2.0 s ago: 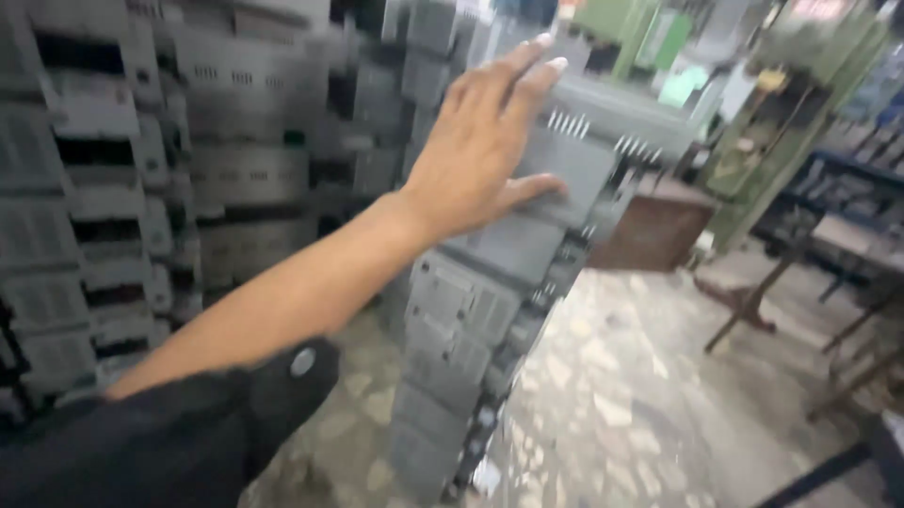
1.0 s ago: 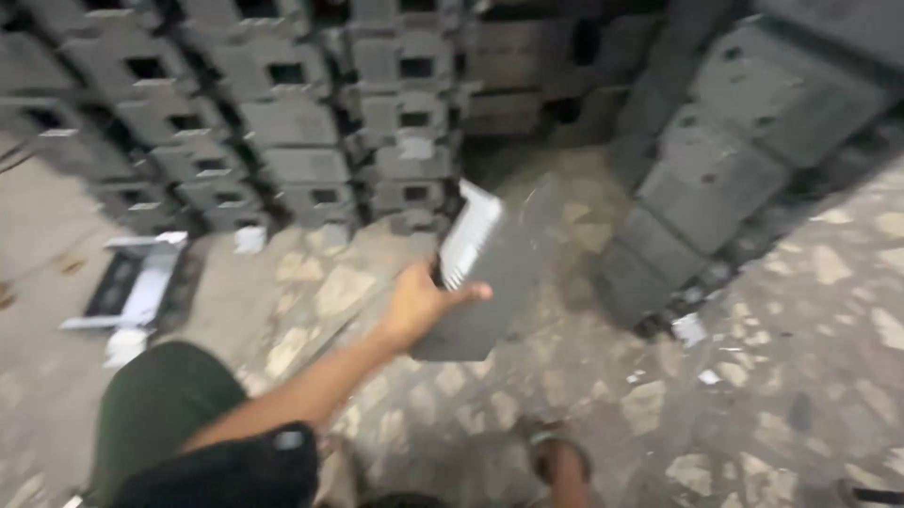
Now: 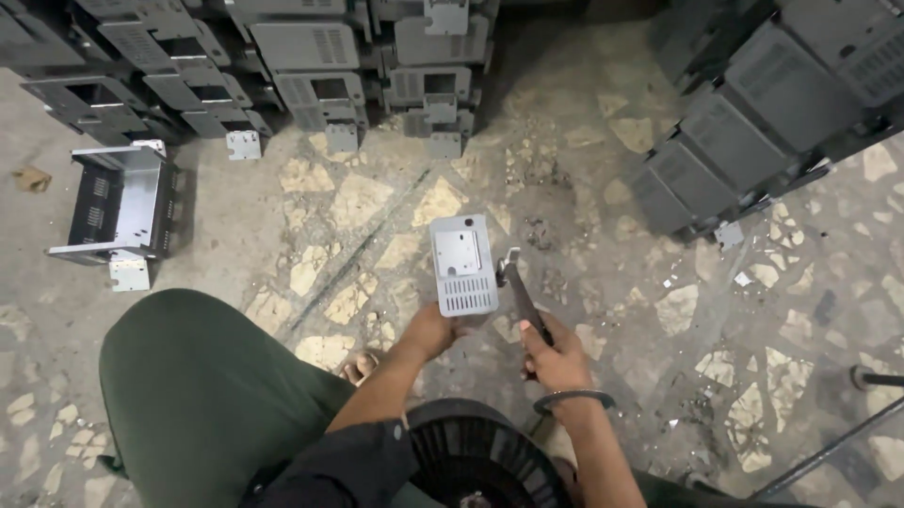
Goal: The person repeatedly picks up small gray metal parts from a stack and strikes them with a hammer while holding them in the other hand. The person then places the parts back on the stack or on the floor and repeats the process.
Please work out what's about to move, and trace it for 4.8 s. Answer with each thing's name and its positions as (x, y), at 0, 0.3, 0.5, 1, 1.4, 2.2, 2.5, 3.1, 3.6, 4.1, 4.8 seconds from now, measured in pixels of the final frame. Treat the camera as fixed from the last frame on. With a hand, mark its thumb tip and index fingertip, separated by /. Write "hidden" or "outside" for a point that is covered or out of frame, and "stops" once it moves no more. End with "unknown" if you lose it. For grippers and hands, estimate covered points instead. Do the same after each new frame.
hammer with dark handle: (523, 299) (539, 290) (592, 270) (718, 200) (787, 86) (803, 74) (798, 75) (730, 79) (807, 53) (701, 108) (748, 90)
gray vented metal casing: (463, 265) (462, 267) (477, 258) (512, 80) outside outside outside outside outside outside (523, 118)
left hand: (464, 330)/(452, 326) (421, 237)/(437, 248) (474, 246)/(464, 248) (506, 93)/(516, 75) outside (533, 38)/outside (536, 10)/outside outside outside outside (551, 86)/(550, 78)
right hand: (522, 322)/(526, 317) (546, 304)/(536, 317) (554, 301)/(559, 308) (679, 257)/(677, 240) (749, 152)/(732, 114) (757, 154)/(817, 76) (742, 155)/(821, 74) (700, 162)/(743, 77) (741, 153)/(835, 61) (651, 183)/(716, 114) (721, 162)/(778, 82)

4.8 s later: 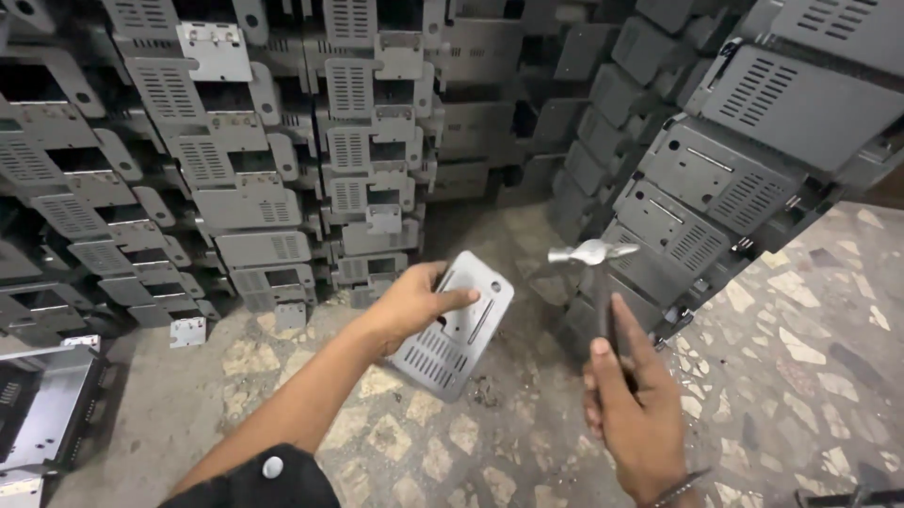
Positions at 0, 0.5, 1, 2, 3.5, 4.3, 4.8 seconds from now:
hammer with dark handle: (600, 303) (588, 318) (598, 310) (615, 309) (590, 318) (599, 404) (537, 373)
gray vented metal casing: (452, 325) (461, 320) (470, 316) (472, 315) (464, 322) (479, 342) (478, 368)
left hand: (470, 299)/(469, 289) (466, 276)/(471, 281) (471, 270)/(476, 273) (484, 289)/(481, 277) (479, 279)/(478, 274) (521, 323)/(482, 345) (478, 242)/(489, 294)
right hand: (597, 355)/(618, 296) (591, 365)/(598, 316) (587, 369)/(613, 310) (607, 379)/(632, 304) (576, 381)/(610, 319) (546, 403)/(545, 339) (506, 371)/(514, 403)

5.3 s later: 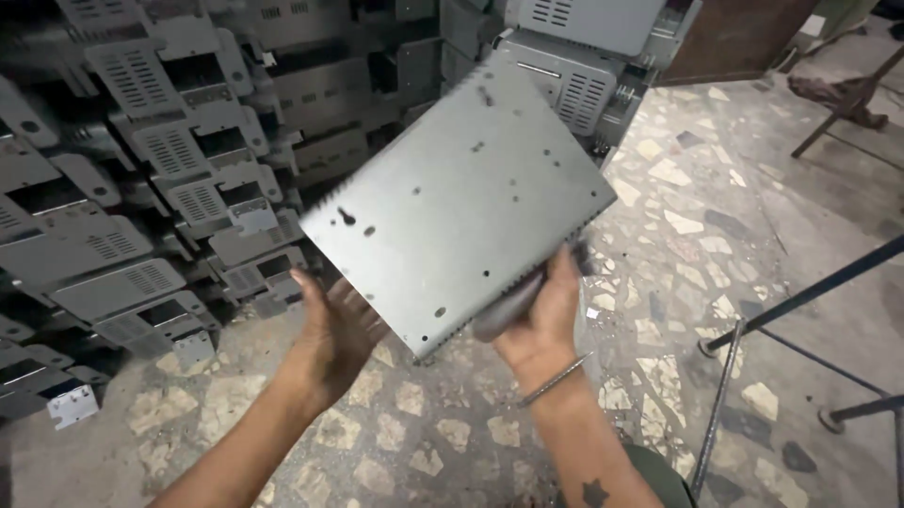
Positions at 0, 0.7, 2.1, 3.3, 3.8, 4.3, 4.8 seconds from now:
hammer with dark handle: (525, 296) (476, 300) (509, 266) (483, 267) (460, 279) (470, 295) (505, 249)
gray vented metal casing: (459, 212) (307, 268) (322, 255) (318, 246) (314, 242) (320, 249) (327, 254)
left hand: (276, 259)/(363, 266) (302, 241)/(292, 250) (308, 227)/(306, 235) (307, 219)/(298, 227) (304, 219)/(289, 224) (302, 222)/(302, 232) (329, 226)/(316, 238)
right hand: (558, 234)/(524, 232) (451, 303)/(458, 321) (486, 247)/(471, 277) (453, 266)/(453, 281) (434, 285)/(453, 305) (442, 278)/(450, 318) (475, 244)/(484, 256)

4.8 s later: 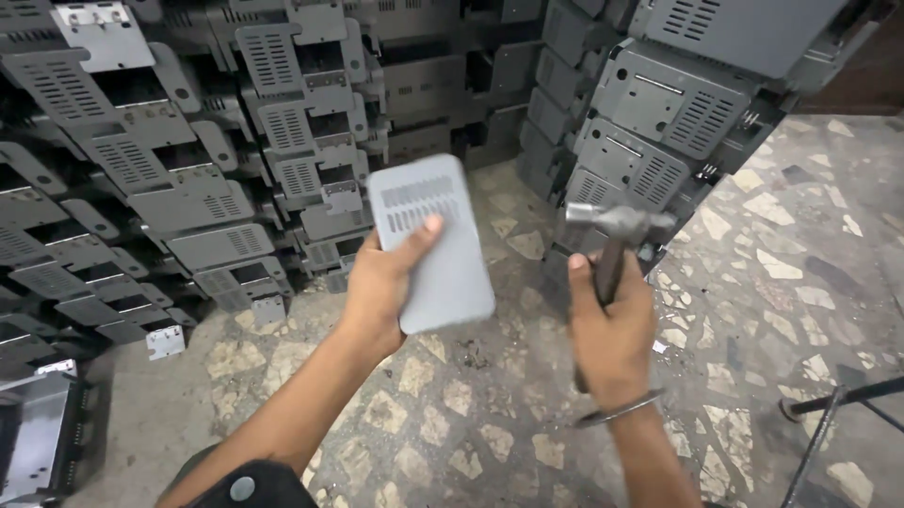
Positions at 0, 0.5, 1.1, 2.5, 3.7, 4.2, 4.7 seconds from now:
hammer with dark handle: (609, 268) (614, 271) (650, 275) (662, 350) (527, 379) (599, 318) (539, 316)
gray vented metal casing: (431, 246) (478, 298) (471, 302) (585, 282) (471, 256) (394, 246) (370, 249)
left hand: (441, 219)/(421, 228) (506, 309)/(484, 288) (500, 312)/(479, 291) (390, 232)/(387, 223) (442, 222)/(440, 209) (365, 215)/(377, 208) (348, 217)/(350, 206)
right hand: (578, 258)/(583, 272) (578, 248)/(581, 267) (623, 256)/(619, 276) (684, 280)/(655, 255) (536, 329)/(518, 338) (567, 316)/(583, 295) (514, 328)/(522, 315)

